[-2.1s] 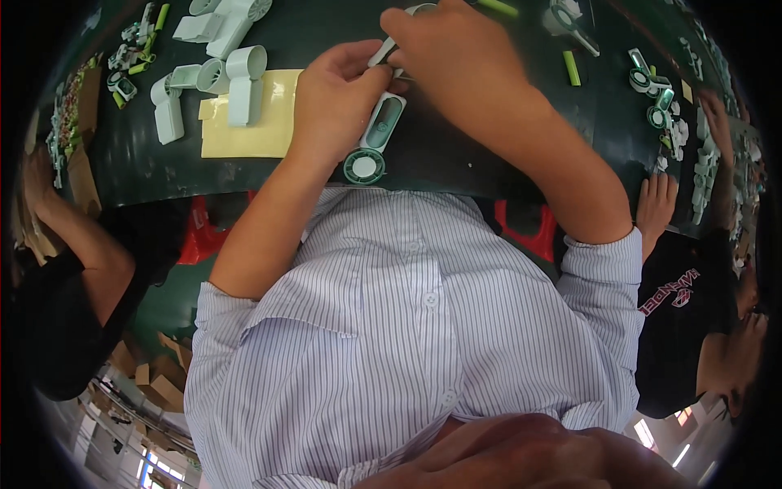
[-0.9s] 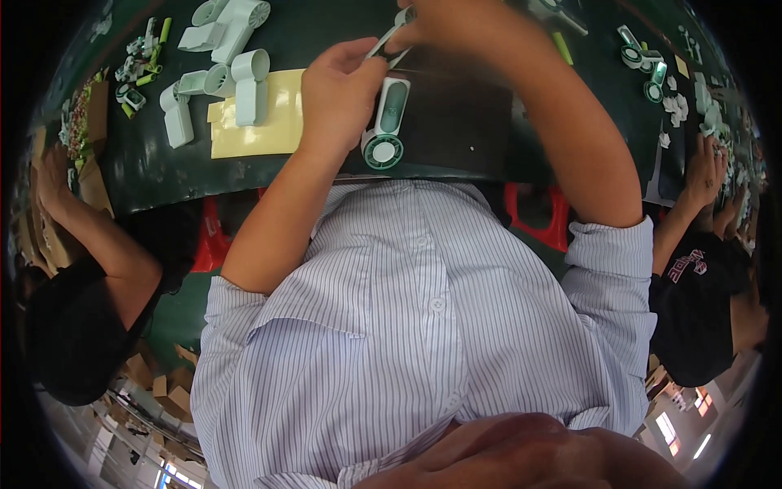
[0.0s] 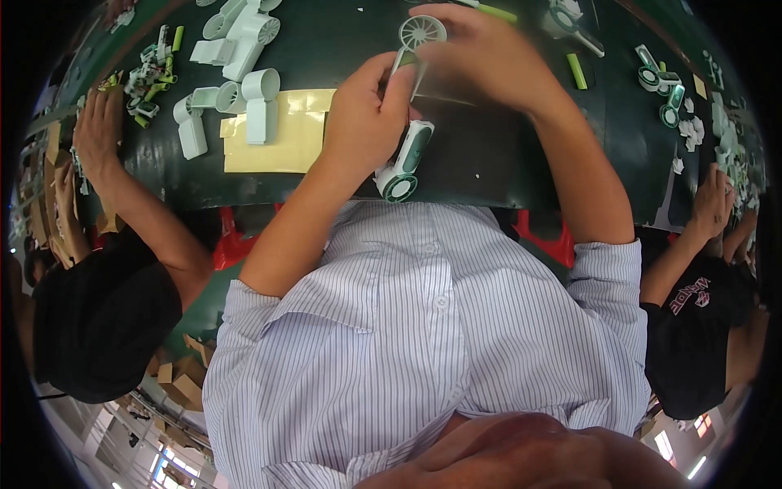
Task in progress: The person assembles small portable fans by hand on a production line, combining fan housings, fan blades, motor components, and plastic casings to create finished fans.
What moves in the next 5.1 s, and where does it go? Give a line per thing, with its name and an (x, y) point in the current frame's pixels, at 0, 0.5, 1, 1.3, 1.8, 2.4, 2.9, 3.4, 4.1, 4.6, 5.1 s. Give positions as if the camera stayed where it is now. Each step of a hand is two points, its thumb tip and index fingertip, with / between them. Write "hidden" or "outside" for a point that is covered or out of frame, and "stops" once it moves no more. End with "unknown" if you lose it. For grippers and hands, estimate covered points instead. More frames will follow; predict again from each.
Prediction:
mint fan housing with round grille: (415, 51) (425, 38) (409, 4) (393, 21) (383, 21) (408, 43) (427, 38) (404, 43) (463, 77) (465, 74) (731, 285)
fan front cover with motor, blades and wired battery: (407, 160) (401, 151) (448, 111) (461, 87) (515, 69) (516, 54) (466, 38) (432, 48) (446, 98) (460, 81) (711, 354)
left hand: (410, 73)/(411, 63) (411, 53)/(420, 53) (380, 25)/(435, 10) (378, 44)/(428, 20) (384, 49)/(399, 23) (424, 74)/(415, 40) (438, 73)/(429, 43) (442, 46)/(416, 18) (453, 116)/(456, 47) (451, 46)/(457, 46) outside/(427, 20)
right hand: (425, 50)/(411, 18) (436, 34)/(422, 0) (475, 106)/(436, 147) (478, 94)/(441, 90) (484, 92)/(474, 58) (483, 89)/(480, 60) (470, 86)/(472, 56) (461, 86)/(466, 56) (491, 122)/(505, 65) (483, 107)/(471, 79) (660, 314)/(707, 178)

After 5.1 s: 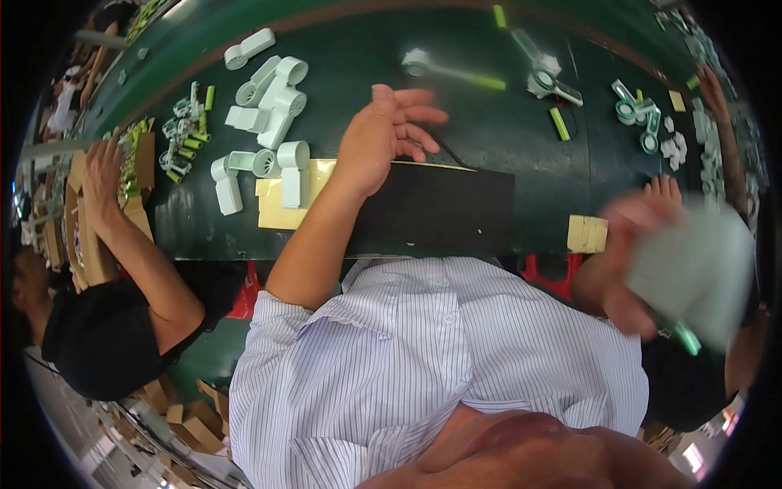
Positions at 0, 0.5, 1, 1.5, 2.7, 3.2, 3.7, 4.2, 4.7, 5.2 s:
mint fan housing with round grille: (690, 271) (569, 20) outside hidden hidden hidden hidden hidden hidden hidden
mint fan housing with round grille: (247, 119) (247, 119) (247, 119) (247, 119) (380, 105) (373, 93) (394, 94) (398, 106) (400, 100) (405, 98)
fan front cover with motor, blades and wired battery: (440, 68) (440, 68) (440, 68) (440, 68) (428, 60) (438, 63) (501, 153) (450, 116) (448, 138) (476, 168)
left hand: (368, 85)/(423, 99) (449, 147)/(453, 135) (453, 146)/(451, 130) (245, 132)/(238, 98) (361, 116)/(357, 103) (336, 64)/(355, 68) (425, 86)/(419, 69) (429, 87)/(417, 77) (412, 77)/(405, 73) (434, 115)/(410, 68)
right hand: (632, 312)/(653, 193) outside outside (526, 102)/(525, 85) (435, 69)/(461, 76) (452, 55)/(463, 51) (466, 92)/(449, 105) (454, 126)/(459, 116) (455, 140)/(466, 141) (449, 139)/(462, 129)

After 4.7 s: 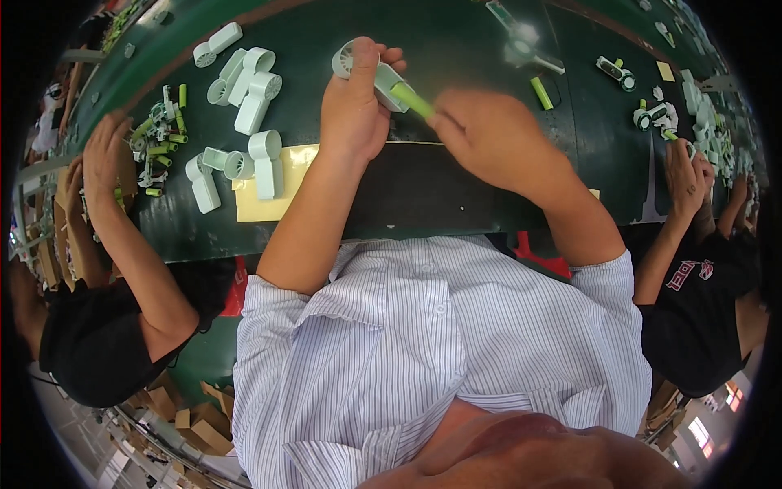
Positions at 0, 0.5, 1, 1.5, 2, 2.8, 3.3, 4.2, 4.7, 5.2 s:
mint fan housing with round grille: (376, 76) (382, 74) (403, 70) (433, 45) (348, 47) (317, 140) (325, 136) (328, 149) (329, 144) (324, 153)
fan front cover with motor, blades and wired battery: (428, 111) (460, 143) (457, 143) (448, 127) (389, 123) (337, 226) (334, 227) (338, 222) (339, 216) (345, 212)
left hand: (387, 51)/(381, 47) (412, 89)/(386, 43) (422, 98)/(394, 25) (430, 75)/(402, 57) (355, 77)/(347, 58) (323, 169)/(314, 160) (326, 164)/(317, 152) (331, 164)/(327, 153) (324, 167)/(323, 151) (321, 164)/(320, 151)
right hand: (435, 114)/(448, 115) (429, 113)/(443, 103) (428, 84)/(414, 46) (435, 45)/(442, 28) (423, 58)/(422, 25) (368, 150)/(351, 143) (377, 130)/(363, 119) (341, 147)/(330, 141) (344, 142)/(334, 140) (335, 145)/(325, 127)

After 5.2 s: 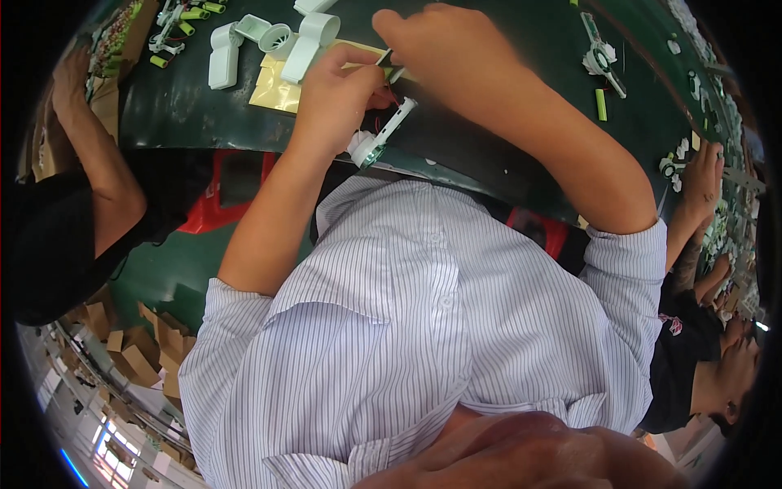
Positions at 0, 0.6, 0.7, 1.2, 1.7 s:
mint fan housing with round grille: (392, 61) (398, 60) (398, 60) (412, 54) (417, 55)
left hand: (379, 73)/(380, 61) (379, 79)/(380, 68) (380, 82)/(381, 70) (377, 77)/(383, 61) (399, 73)/(399, 60)
right hand: (408, 58)/(405, 36) (412, 67)/(430, 45) (420, 66)/(433, 48) (434, 41)/(422, 30) (433, 40)/(418, 27)

